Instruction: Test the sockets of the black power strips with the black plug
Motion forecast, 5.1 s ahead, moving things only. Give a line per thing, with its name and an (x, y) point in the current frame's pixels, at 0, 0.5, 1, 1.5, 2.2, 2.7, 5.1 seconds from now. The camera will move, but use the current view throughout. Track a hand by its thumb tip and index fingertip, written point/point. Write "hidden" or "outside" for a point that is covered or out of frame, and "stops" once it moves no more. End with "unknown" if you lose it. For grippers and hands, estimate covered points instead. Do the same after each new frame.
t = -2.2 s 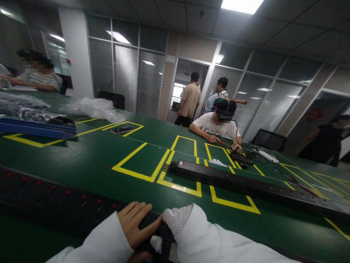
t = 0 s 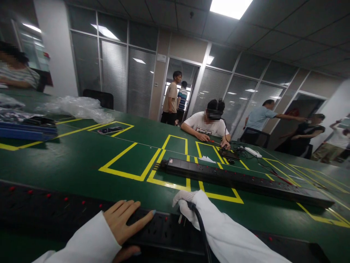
black plug with cable: (188, 207) (176, 229) (171, 228) (175, 222) (172, 225) (169, 248) hidden
left hand: (127, 245)/(153, 212) (129, 237)/(153, 213) (129, 246)/(153, 213) stops
right hand: (178, 196)/(175, 206) (168, 217)/(169, 214) (162, 216)/(162, 203) (165, 213)/(161, 207) (163, 218)/(159, 208) (158, 240)/(160, 202) unknown

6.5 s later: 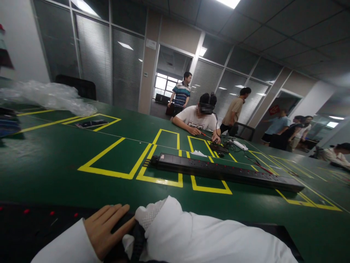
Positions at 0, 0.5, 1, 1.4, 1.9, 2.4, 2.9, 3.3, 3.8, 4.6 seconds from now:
left hand: (113, 243)/(134, 219) (114, 248)/(135, 218) (114, 249)/(134, 218) (113, 248)/(134, 218) (111, 251)/(134, 218) (114, 251)/(134, 220) (111, 249)/(134, 220) (109, 252)/(133, 221) (111, 250)/(132, 221) (111, 249)/(135, 220)
right hand: (132, 236)/(139, 218) (133, 235)/(140, 219) (135, 233)/(141, 218) (128, 242)/(141, 220) (135, 232)/(141, 216) (133, 237)/(139, 219) (133, 238)/(138, 220) (131, 239)/(137, 222) (133, 235)/(139, 219) (132, 239)/(139, 221)

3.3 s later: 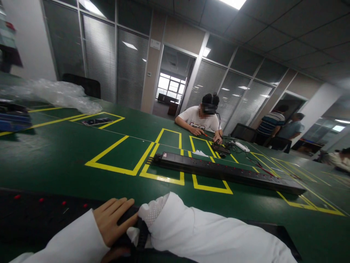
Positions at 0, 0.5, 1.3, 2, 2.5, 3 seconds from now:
left hand: (115, 242)/(137, 214) (116, 240)/(137, 215) (117, 240)/(139, 214) (117, 242)/(138, 213) (117, 229)/(143, 208) (134, 217)/(143, 208)

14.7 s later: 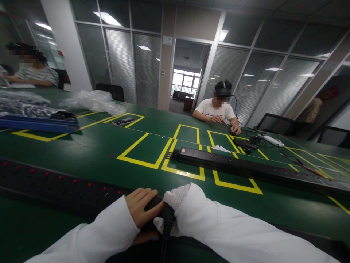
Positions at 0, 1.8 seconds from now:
black plug with cable: (168, 214) (188, 192)
left hand: (153, 229)/(166, 201) (146, 228)/(166, 198)
right hand: (163, 210)/(165, 200) (174, 188)/(179, 200)

